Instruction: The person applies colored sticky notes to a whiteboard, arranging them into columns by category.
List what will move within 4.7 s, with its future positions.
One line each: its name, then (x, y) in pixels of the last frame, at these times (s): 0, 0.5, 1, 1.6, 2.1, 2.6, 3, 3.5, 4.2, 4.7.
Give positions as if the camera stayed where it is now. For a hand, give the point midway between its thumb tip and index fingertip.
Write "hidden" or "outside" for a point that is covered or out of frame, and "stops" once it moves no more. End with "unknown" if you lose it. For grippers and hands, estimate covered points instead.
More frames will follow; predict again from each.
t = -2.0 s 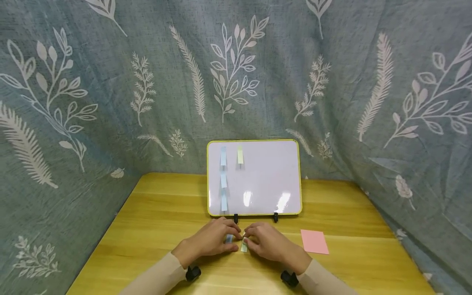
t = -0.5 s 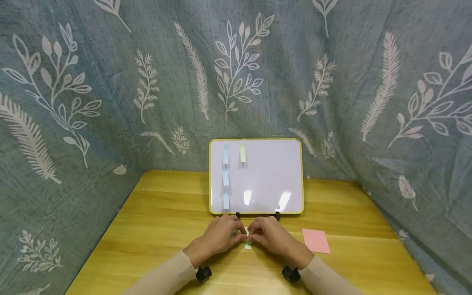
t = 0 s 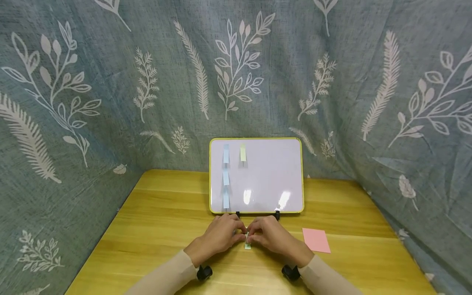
pale yellow sticky strip: (248, 235) (247, 234) (249, 228) (253, 222) (258, 205) (257, 194) (255, 186) (252, 179) (246, 174) (245, 174)
left hand: (252, 232) (252, 233) (252, 233) (253, 233) (255, 234) (256, 235) (256, 233) (253, 212) (243, 173) (242, 165)
right hand: (252, 237) (251, 232) (256, 220) (259, 212) (265, 200) (266, 191) (264, 188) (260, 182) (253, 178) (251, 176)

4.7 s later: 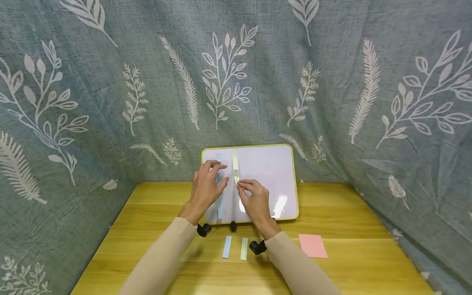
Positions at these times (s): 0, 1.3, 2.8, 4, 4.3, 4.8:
left hand: (233, 172) (241, 163) (240, 160) (237, 170) (238, 181) (239, 204)
right hand: (243, 183) (243, 186) (241, 188) (244, 193) (246, 198) (248, 210)

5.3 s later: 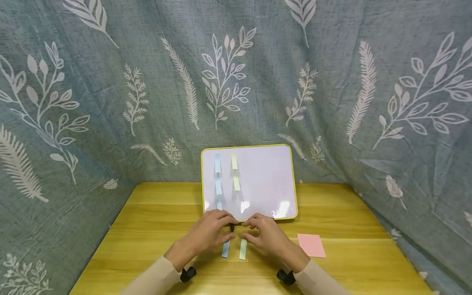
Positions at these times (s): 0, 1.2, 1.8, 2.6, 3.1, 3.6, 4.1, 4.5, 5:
pale yellow sticky strip: (243, 249) (243, 249) (243, 249) (243, 249) (243, 245) (244, 239) (246, 234) (247, 231) (249, 228)
left hand: (242, 226) (241, 248) (241, 248) (248, 243) stops
right hand: (247, 228) (246, 249) (247, 246) (249, 243) (249, 240) (251, 231) (253, 225) (255, 221) (256, 217)

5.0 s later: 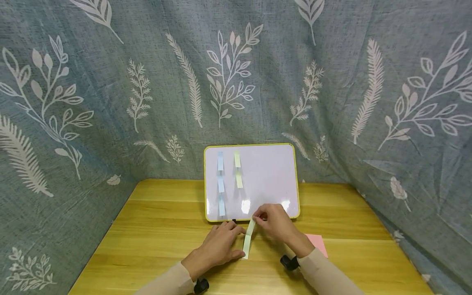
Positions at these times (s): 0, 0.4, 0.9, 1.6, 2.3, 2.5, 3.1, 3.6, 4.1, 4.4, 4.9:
pale yellow sticky strip: (251, 227) (251, 213) (247, 204) (242, 199) (241, 200) stops
left hand: (251, 240) (251, 240) (250, 243) (248, 221) (239, 196) (239, 193) (243, 186) stops
right hand: (258, 216) (259, 211) (257, 205) (250, 203) (248, 202) (248, 203) (247, 205) stops

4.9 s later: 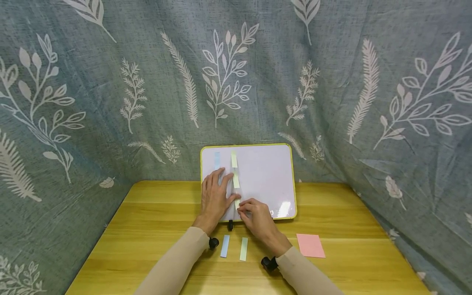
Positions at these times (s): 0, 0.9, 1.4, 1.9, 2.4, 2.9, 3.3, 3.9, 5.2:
left hand: (242, 184) (240, 186) (239, 194) (247, 206) (266, 221) (282, 236) (294, 244) (304, 246) (304, 242)
right hand: (244, 209) (245, 210) (263, 216) (287, 226) (304, 233) (306, 246) (308, 246) (308, 246) (312, 242)

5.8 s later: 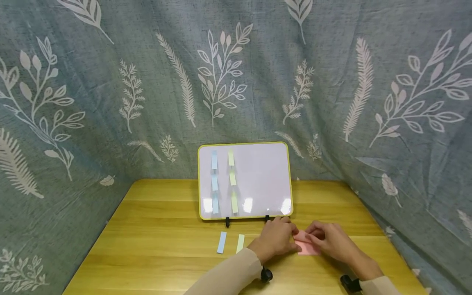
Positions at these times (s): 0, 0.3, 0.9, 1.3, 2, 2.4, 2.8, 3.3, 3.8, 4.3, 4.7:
pink square sticky note: (304, 236) (305, 236) (310, 231) (310, 227) (318, 202) (308, 195) (290, 181) (275, 167) (258, 159) (255, 157) (255, 154)
left hand: (303, 238) (303, 237) (302, 236) (302, 236) (302, 237) (300, 239) (297, 225) (265, 177) (244, 154) (246, 148) (247, 148)
right hand: (307, 233) (309, 231) (314, 222) (315, 217) (325, 196) (315, 193) (300, 183) (286, 172) (268, 165) (264, 162) (263, 159)

